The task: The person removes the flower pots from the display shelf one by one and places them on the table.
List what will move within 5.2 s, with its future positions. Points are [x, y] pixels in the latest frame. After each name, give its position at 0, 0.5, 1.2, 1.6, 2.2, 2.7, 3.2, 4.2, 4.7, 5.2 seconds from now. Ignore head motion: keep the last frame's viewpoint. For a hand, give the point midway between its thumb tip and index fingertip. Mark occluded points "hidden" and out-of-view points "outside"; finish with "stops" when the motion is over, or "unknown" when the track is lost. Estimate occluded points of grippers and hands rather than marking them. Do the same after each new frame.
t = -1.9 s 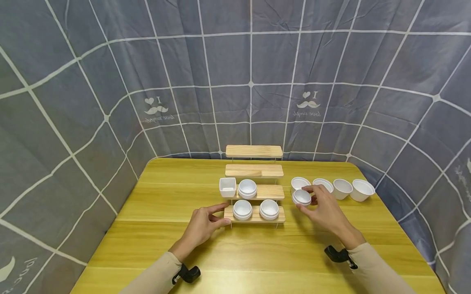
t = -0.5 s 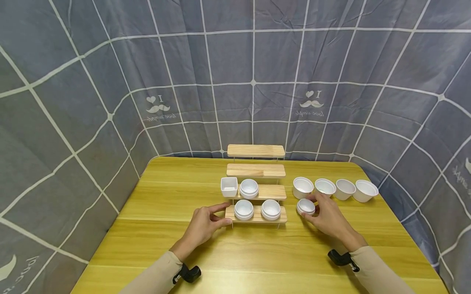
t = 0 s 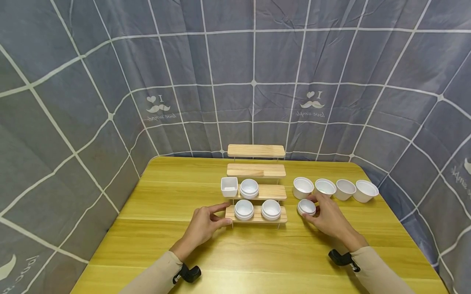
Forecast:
right hand: [303, 208] [303, 208] [306, 200] [303, 194] [282, 190] [261, 189] [248, 189] stops

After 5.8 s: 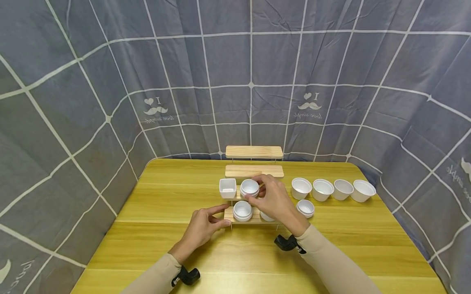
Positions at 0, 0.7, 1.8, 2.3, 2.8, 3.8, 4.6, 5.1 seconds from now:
small round white pot: [249, 189] [254, 189] [262, 187] [268, 187] [275, 187] [298, 187] [319, 192] [325, 198]
right hand: [245, 189] [251, 189] [259, 188] [266, 187] [274, 187] [295, 187] [316, 192] [323, 199]

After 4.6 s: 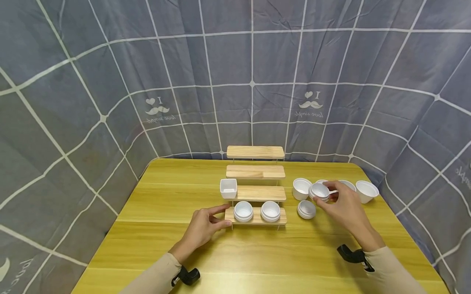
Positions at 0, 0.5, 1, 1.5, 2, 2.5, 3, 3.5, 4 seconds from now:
small round white pot: [319, 192] [326, 198] [327, 204] [325, 210] stops
right hand: [317, 193] [324, 199] [326, 205] [326, 211] [327, 211] [324, 207] [324, 199] [309, 194] [286, 188]

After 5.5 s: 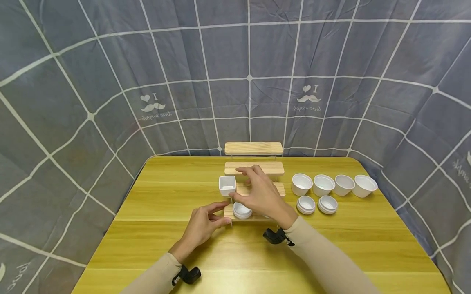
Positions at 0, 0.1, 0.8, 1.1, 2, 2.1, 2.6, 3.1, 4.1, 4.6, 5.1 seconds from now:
square white pot: [227, 185] [227, 185] [227, 185] [227, 185] [227, 185] [227, 185] [231, 184] [237, 183] [251, 184] [262, 184] [276, 185]
right hand: [230, 182] [228, 183] [222, 183] [222, 184] [223, 185] [223, 185] [227, 185] [233, 184] [247, 185] [259, 185] [272, 186]

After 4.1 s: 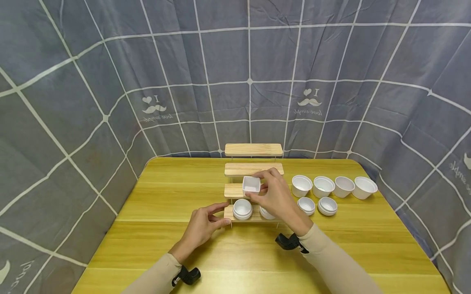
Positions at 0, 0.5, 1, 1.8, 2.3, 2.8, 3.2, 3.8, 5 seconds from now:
square white pot: [252, 185] [263, 185] [276, 187] [291, 192] [301, 197] [307, 210] [309, 218] [311, 223] [314, 225]
right hand: [247, 186] [259, 186] [273, 188] [288, 192] [297, 198] [304, 210] [305, 219] [307, 224] [313, 218]

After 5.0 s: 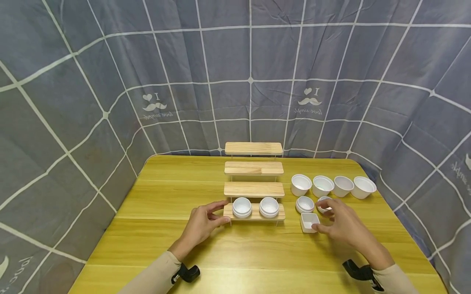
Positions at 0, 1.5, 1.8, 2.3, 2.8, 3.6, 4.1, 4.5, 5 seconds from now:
right hand: [312, 217] [276, 205] [270, 205] [264, 208] [262, 210] [263, 211] [263, 212] [266, 210] [268, 208]

